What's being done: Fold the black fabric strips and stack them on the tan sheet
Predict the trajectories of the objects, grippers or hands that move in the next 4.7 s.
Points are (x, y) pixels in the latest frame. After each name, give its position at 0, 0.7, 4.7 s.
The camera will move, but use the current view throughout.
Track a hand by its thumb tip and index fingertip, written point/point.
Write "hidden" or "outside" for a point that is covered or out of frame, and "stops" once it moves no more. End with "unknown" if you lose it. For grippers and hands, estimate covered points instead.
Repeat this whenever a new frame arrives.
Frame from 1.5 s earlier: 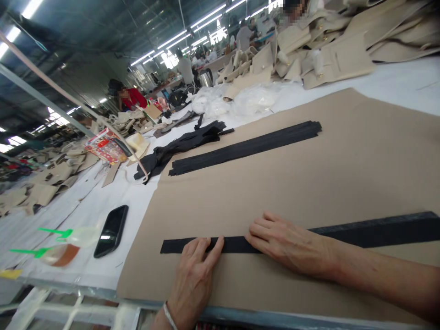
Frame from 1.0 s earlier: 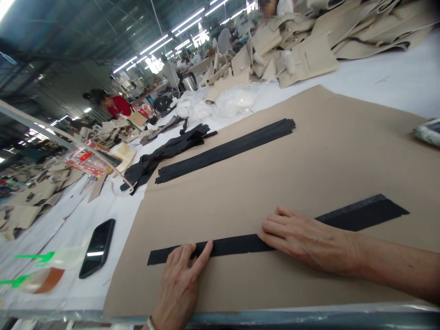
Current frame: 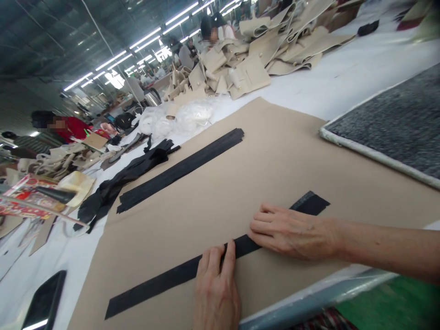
black fabric strip: (235, 247) (225, 253) (194, 164)
right hand: (260, 238)/(259, 241) (298, 224)/(286, 226) outside

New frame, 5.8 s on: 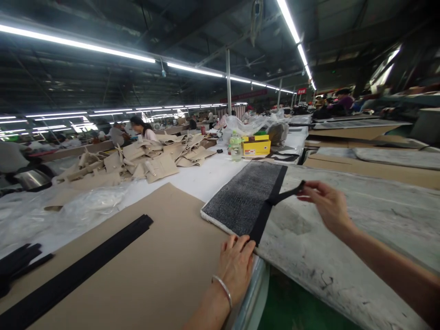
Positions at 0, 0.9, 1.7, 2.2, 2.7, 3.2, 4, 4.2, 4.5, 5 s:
black fabric strip: (274, 200) (247, 202) outside outside outside hidden hidden hidden hidden hidden
left hand: (250, 256)/(258, 244) (222, 247)/(220, 239) unknown
right hand: (306, 187)/(302, 187) (241, 192)/(235, 188) unknown

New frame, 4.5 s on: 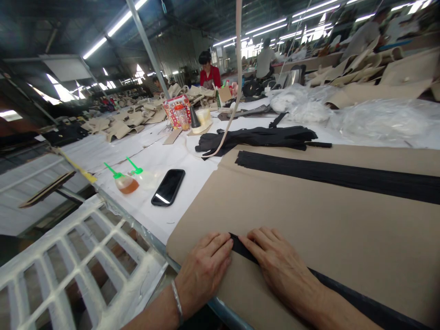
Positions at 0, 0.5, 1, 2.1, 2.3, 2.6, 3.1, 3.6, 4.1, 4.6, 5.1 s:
black fabric strip: (328, 283) (326, 282) (323, 279) (387, 313) (400, 320) outside outside outside outside outside outside
left hand: (227, 256)/(237, 243) (227, 255)/(237, 243) (223, 254)/(233, 242) (232, 251)/(248, 242) (235, 253)/(254, 245) (237, 253)/(255, 246) (246, 252)/(260, 249) (253, 264)/(261, 247) (331, 304)/(355, 292) (328, 308)/(368, 298) (323, 306)/(390, 312)
right hand: (254, 252)/(239, 243) (251, 253)/(239, 246) (254, 252)/(232, 238) (275, 263)/(268, 264) (284, 268)/(277, 267) (308, 280)/(297, 280) (366, 309)/(343, 304) (368, 313)/(346, 304) (368, 311)/(360, 312) outside outside

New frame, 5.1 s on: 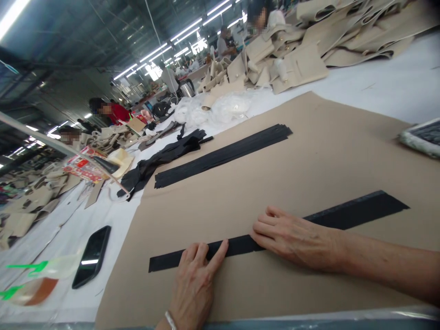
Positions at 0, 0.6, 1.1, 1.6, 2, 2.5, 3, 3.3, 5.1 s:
black fabric strip: (274, 237) (287, 238) (289, 235) (283, 243) (288, 246) (306, 246) (310, 246) (280, 250) (212, 157)
left hand: (204, 264)/(228, 239) (252, 250)/(268, 232) (270, 251)/(288, 228) (267, 248)/(298, 229) (330, 242)/(344, 223) (333, 236)/(361, 217) (338, 236)/(375, 217) (345, 239)/(363, 218) (161, 181)/(161, 177)
right hand: (264, 239)/(267, 246) (292, 236)/(293, 240) (319, 232)/(316, 236) (368, 226)/(355, 229) (380, 225)/(378, 230) (429, 221)/(413, 224) outside (438, 236)/(381, 216) (269, 135)/(268, 132)

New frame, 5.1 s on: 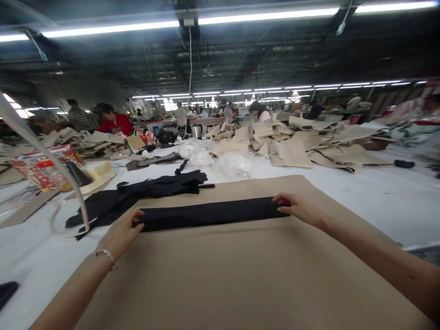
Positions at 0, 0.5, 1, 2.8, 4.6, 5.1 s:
black fabric strip: (214, 212) (218, 208) (223, 203) stops
right hand: (277, 208)/(274, 204) (299, 208)/(297, 205) outside unknown

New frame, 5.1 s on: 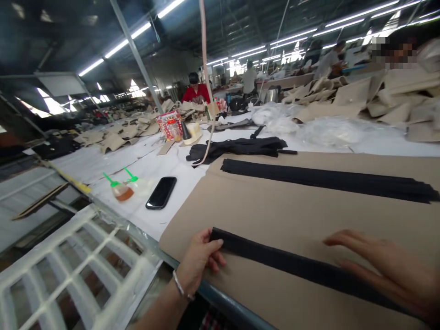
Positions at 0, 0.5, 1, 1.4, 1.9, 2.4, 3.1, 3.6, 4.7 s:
black fabric strip: (313, 270) (284, 261) (275, 262) (278, 258) (274, 255) (273, 257) (276, 254) (306, 267) (334, 278)
left hand: (227, 240)/(223, 238) (207, 245)/(211, 234) (212, 256)/(217, 242) (210, 255)/(214, 245) (208, 255)/(212, 244) (206, 254)/(211, 242) (203, 250)/(209, 245) (205, 246)/(218, 235) (213, 249)/(230, 238)

